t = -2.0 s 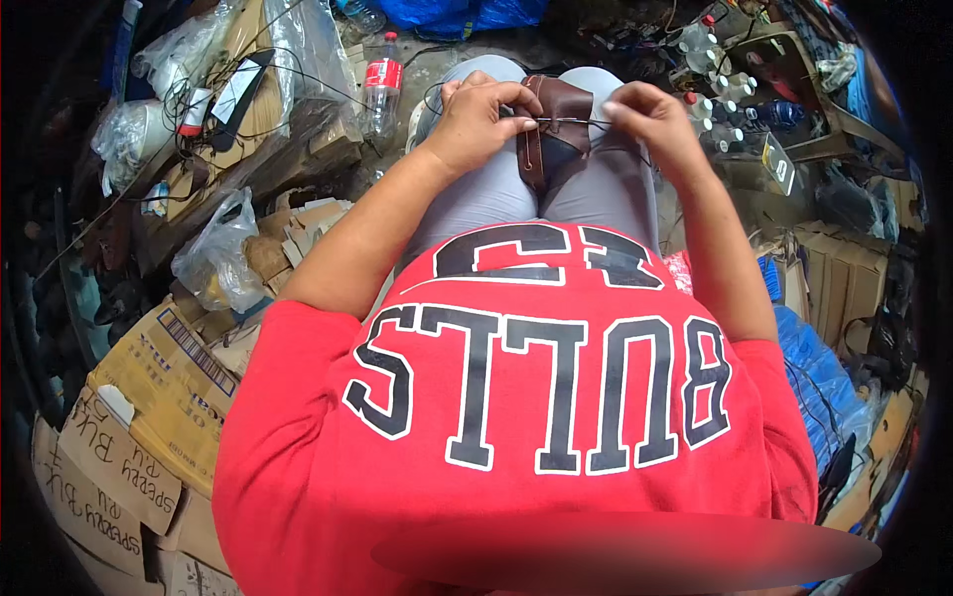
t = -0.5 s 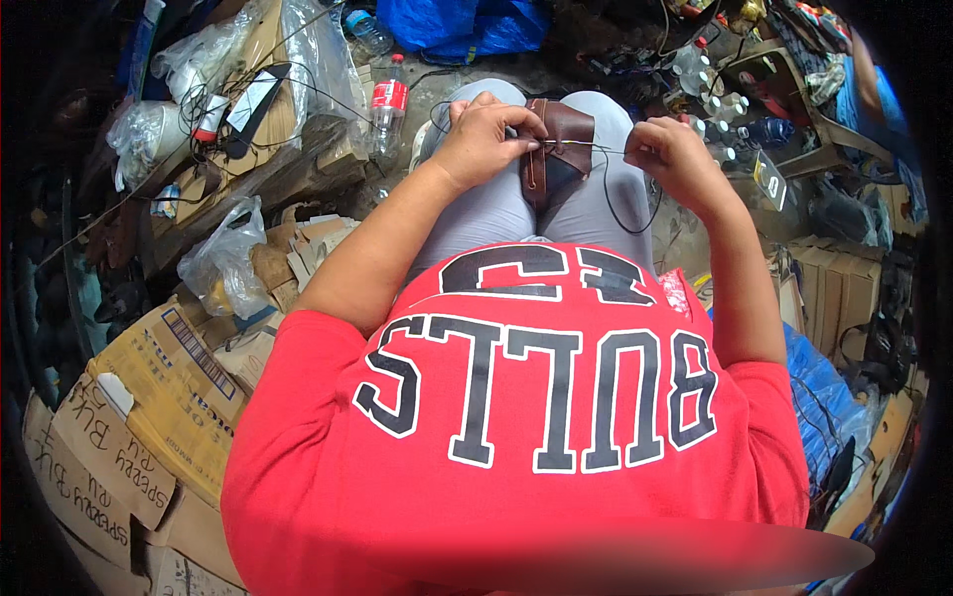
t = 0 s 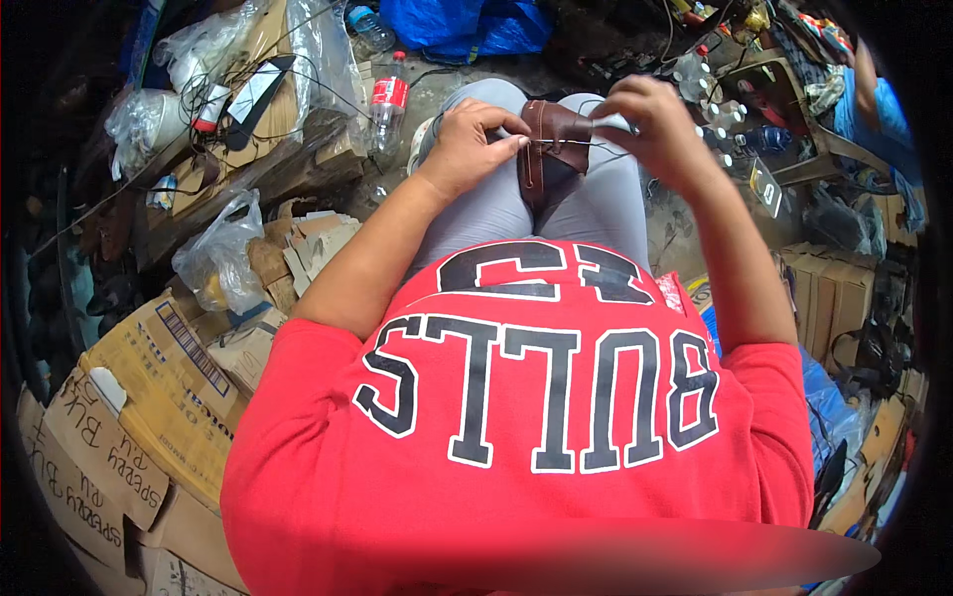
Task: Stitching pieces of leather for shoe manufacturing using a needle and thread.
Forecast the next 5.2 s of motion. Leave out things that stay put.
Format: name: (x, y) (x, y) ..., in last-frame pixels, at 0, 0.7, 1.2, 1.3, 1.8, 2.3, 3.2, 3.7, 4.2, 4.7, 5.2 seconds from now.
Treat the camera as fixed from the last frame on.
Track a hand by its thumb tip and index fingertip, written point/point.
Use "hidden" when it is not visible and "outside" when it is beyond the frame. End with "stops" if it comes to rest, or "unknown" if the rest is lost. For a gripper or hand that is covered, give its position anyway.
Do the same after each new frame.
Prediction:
brown leather shoe upper: (554, 149) (555, 150) (550, 142) (549, 143) (553, 151) (558, 154) (558, 154) (558, 154) (572, 163) stops
metal sewing needle: (533, 140) (538, 147) hidden hidden hidden hidden hidden hidden hidden (612, 140) (589, 164)
black stitching thread: (608, 149) (593, 108) (594, 104) (594, 107) (595, 105) (507, 145) (501, 149) (486, 147) (486, 147) (501, 163) (498, 165)
left hand: (519, 145)/(523, 132) (529, 152)/(526, 146) (539, 139)/(535, 131) (529, 142)/(522, 136) (528, 146)/(540, 142) (379, 95)/(379, 95) (476, 137)/(463, 132) (353, 127)/(352, 114) (554, 137)/(549, 92) (552, 145)/(570, 105) (552, 148)/(566, 106)
right hand: (605, 128)/(603, 116) (574, 154)/(578, 152) (564, 144)/(564, 142) (571, 147)/(575, 149) (590, 156)/(577, 151) (706, 116)/(698, 120) (662, 115)/(638, 139) (690, 175)/(686, 170) (599, 156)/(594, 121) (632, 157)/(622, 145) (605, 169)/(606, 167)

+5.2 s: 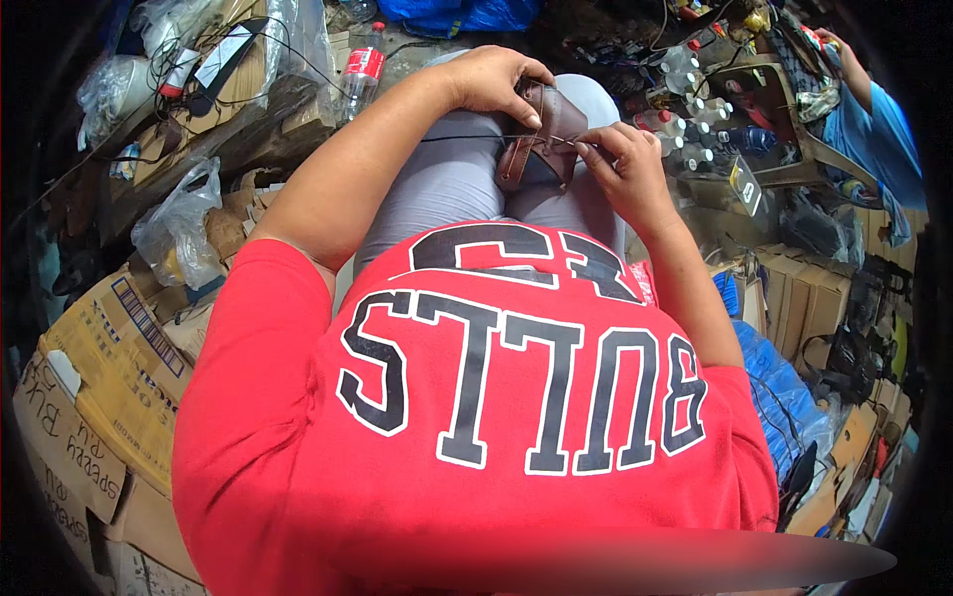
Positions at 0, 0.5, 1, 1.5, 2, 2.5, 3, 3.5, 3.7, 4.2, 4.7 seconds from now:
metal sewing needle: (566, 142) (565, 141) (554, 135) (546, 134) (548, 136) (545, 135) (544, 137) (543, 136) (544, 136) hidden hidden
black stitching thread: (469, 137) (468, 136) (472, 135) (471, 135) (489, 136) (490, 136) (425, 88) (479, 139) (487, 141) (573, 121) (561, 103)
left hand: (528, 123)/(546, 82) (527, 125)/(547, 82) (532, 125)/(541, 84) (532, 121)/(541, 85) (494, 121)/(515, 108) (505, 119)/(518, 115) (500, 133)/(515, 128) (492, 122)/(512, 118) (504, 126)/(516, 118) (506, 117)/(508, 107) (506, 130)/(515, 131)
right hand: (583, 149)/(584, 146) (581, 150)/(580, 141) (570, 146)/(567, 136) (558, 142)/(561, 135) (577, 155)/(561, 140) (586, 152)/(558, 136) (578, 155)/(554, 140) (559, 153)/(552, 135) (552, 149)/(548, 134) (563, 140)/(572, 134) (567, 146)/(557, 142)

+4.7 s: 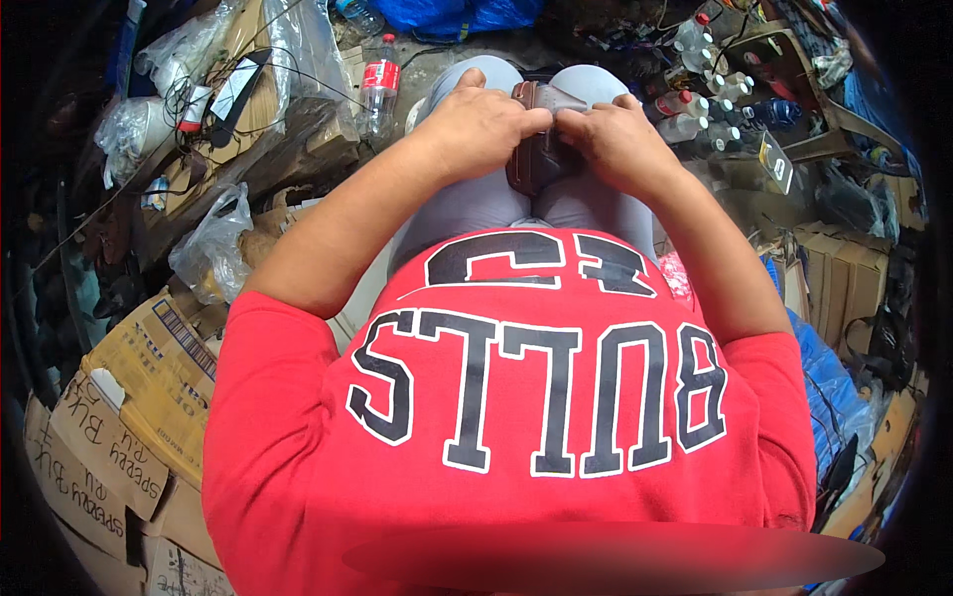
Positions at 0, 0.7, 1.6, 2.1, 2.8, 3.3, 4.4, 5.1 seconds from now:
metal sewing needle: hidden (696, 71) (580, 122) (579, 123) (568, 125) (563, 130) stops
black stitching thread: (569, 95) (492, 116) (478, 115) (477, 114) (490, 120) (506, 129) stops
left hand: (518, 130)/(527, 129) (330, 30)/(347, 38) (527, 103)/(539, 66) (531, 106)/(537, 73) (540, 114)/(559, 76) (505, 99)/(527, 77) (514, 123)/(530, 116) (515, 123)/(532, 116)
right hand: (582, 139)/(572, 136) (723, 67)/(702, 68) (600, 138)/(597, 129) (604, 133)/(598, 122) (595, 136)/(583, 125) (590, 147)/(578, 134) (595, 138)/(569, 122) (590, 136)/(568, 122)

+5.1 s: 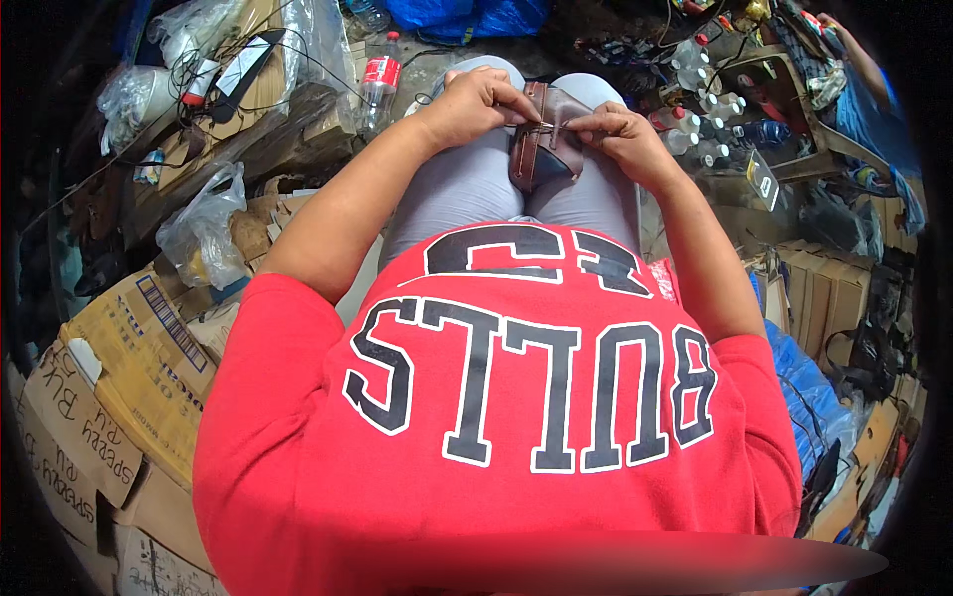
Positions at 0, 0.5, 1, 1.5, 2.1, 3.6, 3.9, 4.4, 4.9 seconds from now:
black stitching thread: (503, 131) (420, 103) (424, 112) (430, 101) (567, 102) (490, 133) (488, 136) (485, 133) (495, 134)
left hand: (517, 124)/(534, 118) (517, 125)/(532, 117) (519, 129)/(529, 119) (530, 125)/(528, 115) (516, 130)/(531, 126) (537, 133)/(561, 94) (542, 135)/(557, 94) (543, 134)/(556, 95) (550, 133)/(564, 96)
right hand: (587, 142)/(568, 127) (583, 141)/(567, 125) (568, 137)/(565, 118) (562, 129)/(565, 123) (579, 141)/(569, 137) (589, 139)/(586, 114) (613, 161)/(600, 144) (597, 150)/(593, 141) (597, 151)/(587, 140)

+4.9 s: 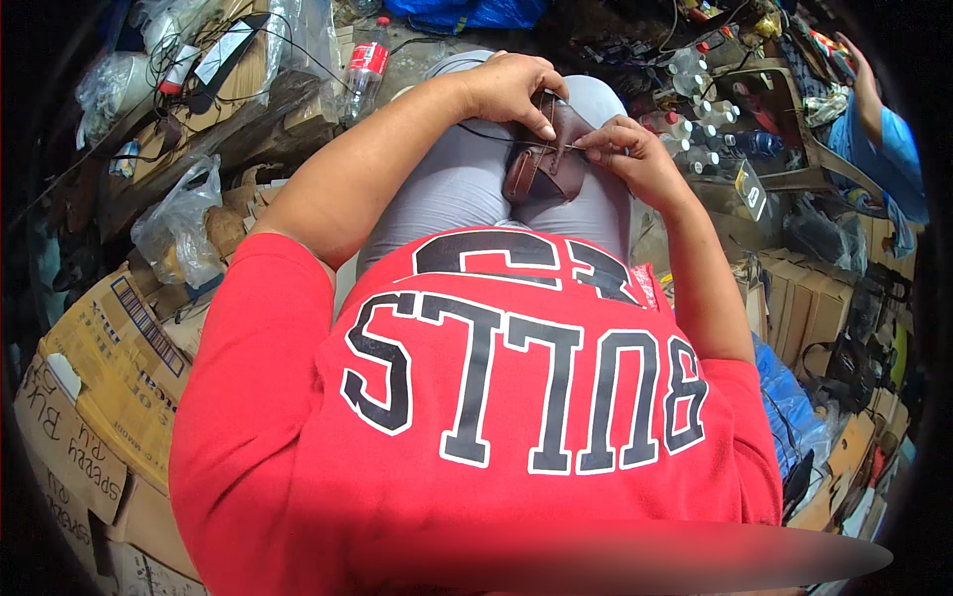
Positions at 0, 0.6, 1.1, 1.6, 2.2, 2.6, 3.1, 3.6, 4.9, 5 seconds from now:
black stitching thread: (484, 134) (491, 141) (430, 90) (433, 94) (426, 90) (428, 99) (598, 174) (598, 144) (439, 95) (440, 94)
left hand: (542, 136)/(559, 98) (497, 106)/(522, 94) (515, 135)/(527, 128) (519, 146)/(534, 143) (505, 136)/(526, 133) (522, 149)/(527, 136) (507, 142)/(524, 132) (499, 139)/(535, 136) (524, 139)/(541, 132) (521, 141)/(540, 134)
right hand: (589, 158)/(580, 146) (581, 165)/(575, 153) (589, 156)/(567, 141) (598, 164)/(566, 144) (592, 163)/(563, 141) (564, 159)/(559, 138) (590, 158)/(587, 153) (613, 147)/(616, 144) (574, 136)/(566, 128) (577, 113)/(567, 101)

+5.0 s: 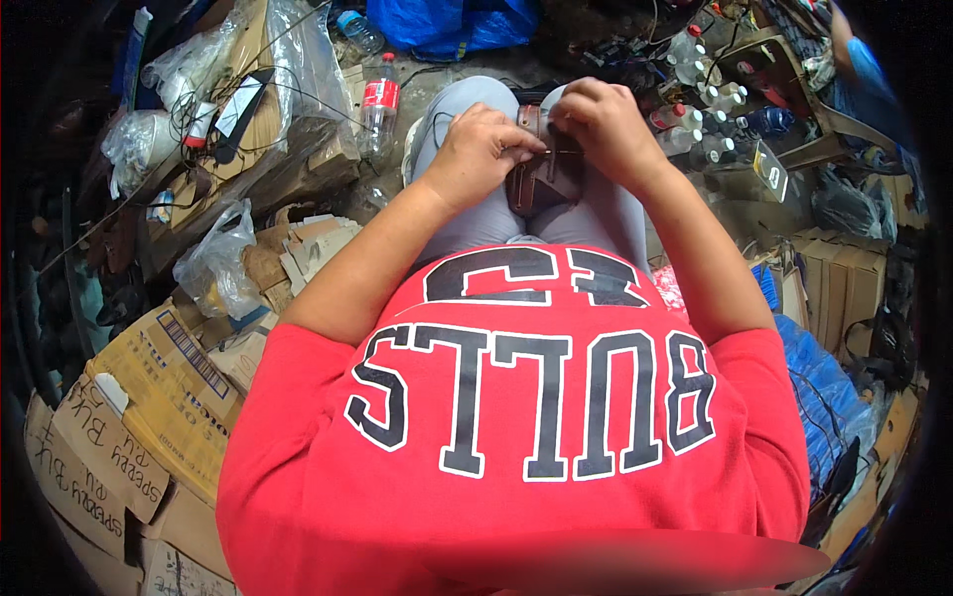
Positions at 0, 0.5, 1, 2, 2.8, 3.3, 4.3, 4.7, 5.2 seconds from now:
metal sewing needle: (545, 152) (539, 152) hidden hidden hidden (587, 153) (578, 159) stops
black stitching thread: (439, 124) (426, 126) (430, 128) (488, 154) (467, 145) (480, 156) (482, 157) (482, 157) (494, 161)
left hand: (523, 157)/(539, 147) (514, 160)/(533, 151) (528, 157)/(529, 147) (355, 148)/(358, 145) (438, 99)/(453, 64) (535, 144)/(548, 110) (539, 150)/(555, 115) stops
right hand: (570, 121)/(559, 111) (573, 162)/(567, 149) (555, 156)/(558, 150) (673, 145)/(672, 147) (656, 124)/(645, 109) (613, 165)/(606, 155) (604, 164)/(594, 153) (600, 164)/(592, 154) (594, 164)/(581, 154)

